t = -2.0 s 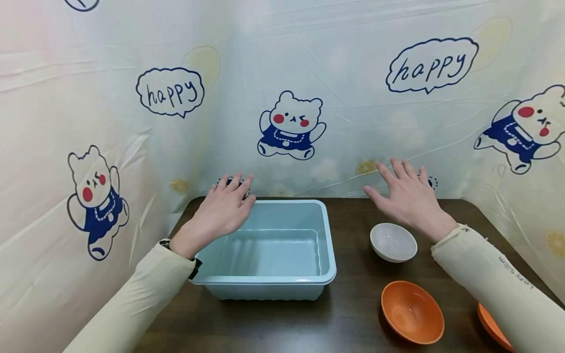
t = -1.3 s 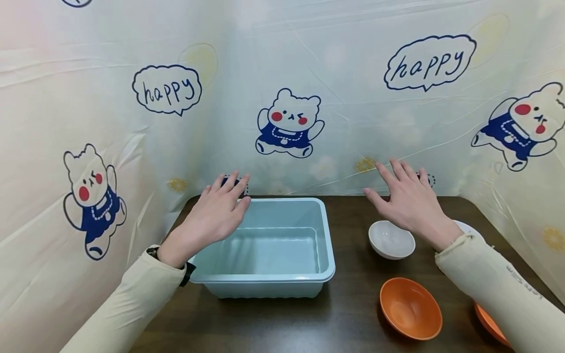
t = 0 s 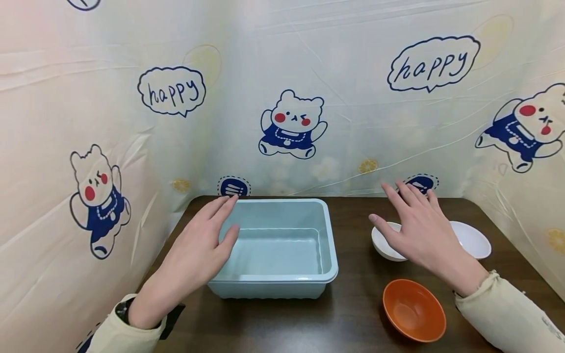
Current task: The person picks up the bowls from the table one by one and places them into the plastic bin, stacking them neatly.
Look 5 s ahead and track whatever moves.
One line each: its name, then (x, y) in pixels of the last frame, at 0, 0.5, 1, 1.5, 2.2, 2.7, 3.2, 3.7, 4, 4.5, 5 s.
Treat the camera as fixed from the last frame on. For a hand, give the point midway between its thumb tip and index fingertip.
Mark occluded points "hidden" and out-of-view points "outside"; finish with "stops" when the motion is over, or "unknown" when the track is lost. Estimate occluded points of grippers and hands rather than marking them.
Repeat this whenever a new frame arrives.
left hand: (228, 212) (215, 220) (206, 225) (194, 232) (194, 245) stops
right hand: (369, 202) (372, 217) (377, 230) (382, 251) (388, 285) (396, 300) (405, 307) (407, 313) stops

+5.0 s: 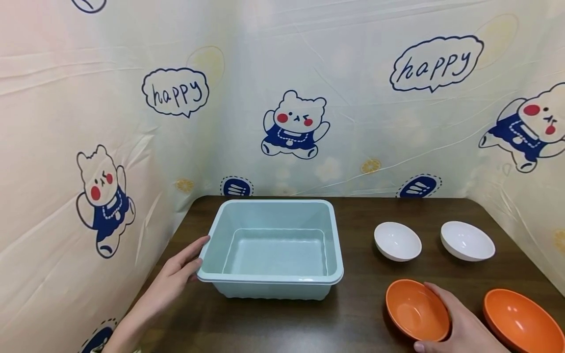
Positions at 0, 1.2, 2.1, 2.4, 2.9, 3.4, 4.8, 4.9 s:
small orange bowl: (418, 311) (414, 305) (412, 296) (413, 289) (412, 273) (409, 257) (375, 222) (371, 218)
right hand: (414, 311) (411, 304) (409, 294) (410, 286) (410, 270) (405, 253) (372, 218) (369, 216)

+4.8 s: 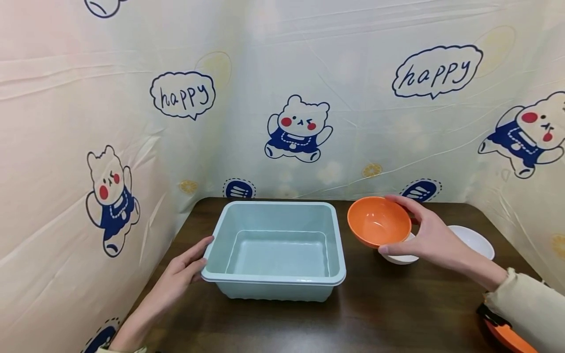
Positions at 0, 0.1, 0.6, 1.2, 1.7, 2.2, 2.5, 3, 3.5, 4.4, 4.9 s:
small orange bowl: (379, 223) (375, 219) (351, 209) (318, 208) (294, 209) (274, 212) (266, 214) (254, 219) (251, 225) (243, 231) (243, 236)
right hand: (375, 220) (372, 218) (346, 208) (313, 207) (287, 208) (268, 212) (259, 214) (247, 218) (246, 223) (237, 229) (239, 236)

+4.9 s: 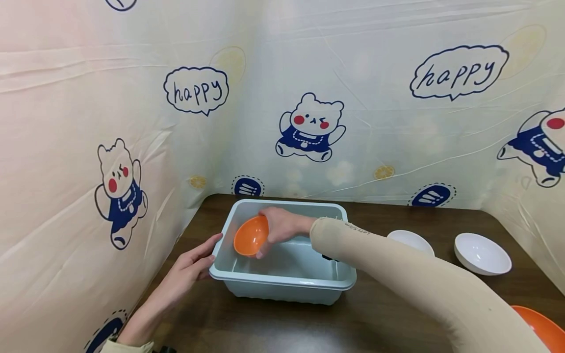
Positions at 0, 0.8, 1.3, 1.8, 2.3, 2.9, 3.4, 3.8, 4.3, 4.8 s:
small orange bowl: (252, 235) (255, 242) stops
right hand: (248, 235) (251, 243) stops

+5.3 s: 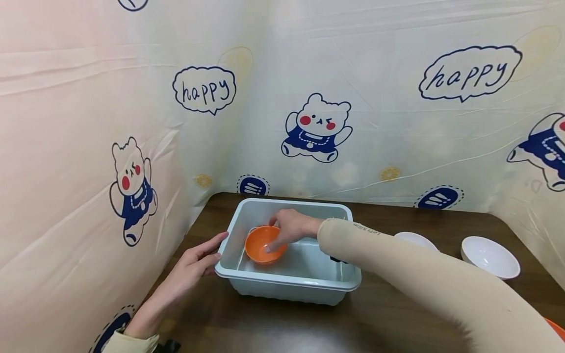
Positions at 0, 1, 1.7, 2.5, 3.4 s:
right hand: (258, 238) (283, 230) (319, 239) (369, 279) (397, 293)

